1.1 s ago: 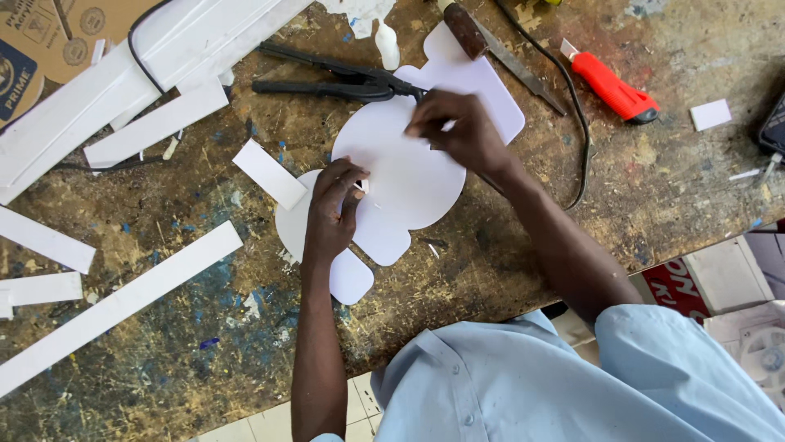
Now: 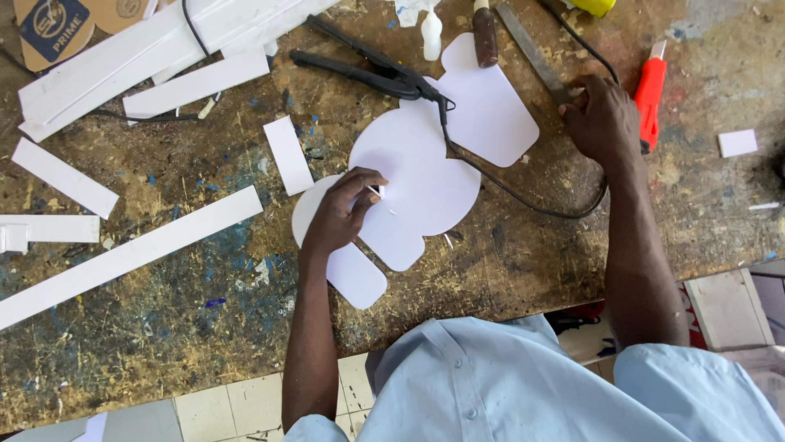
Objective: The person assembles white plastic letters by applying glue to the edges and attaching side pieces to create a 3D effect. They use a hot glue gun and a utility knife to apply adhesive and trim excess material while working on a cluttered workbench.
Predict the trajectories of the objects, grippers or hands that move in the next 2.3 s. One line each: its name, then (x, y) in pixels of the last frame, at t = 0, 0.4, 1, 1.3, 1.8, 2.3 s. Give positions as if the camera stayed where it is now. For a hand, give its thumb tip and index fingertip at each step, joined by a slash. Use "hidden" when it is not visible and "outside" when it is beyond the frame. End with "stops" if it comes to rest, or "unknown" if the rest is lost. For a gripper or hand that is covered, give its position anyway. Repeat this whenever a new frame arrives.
flat metal file: (540, 64) (564, 72) (437, 148) (410, 151) (410, 163) (413, 166)
large white plastic letter cutout: (415, 166) (449, 153) (444, 114) (433, 132) stops
left hand: (374, 195)/(387, 184) (416, 179)/(428, 162) (408, 129)/(420, 117) (397, 153)/(408, 131) (402, 153)/(410, 136) (409, 152)/(411, 141)
right hand: (563, 109)/(571, 87) (581, 115)/(571, 105) (444, 189)/(435, 171) (428, 193)/(409, 176) (407, 191)/(414, 157) (401, 198)/(419, 156)

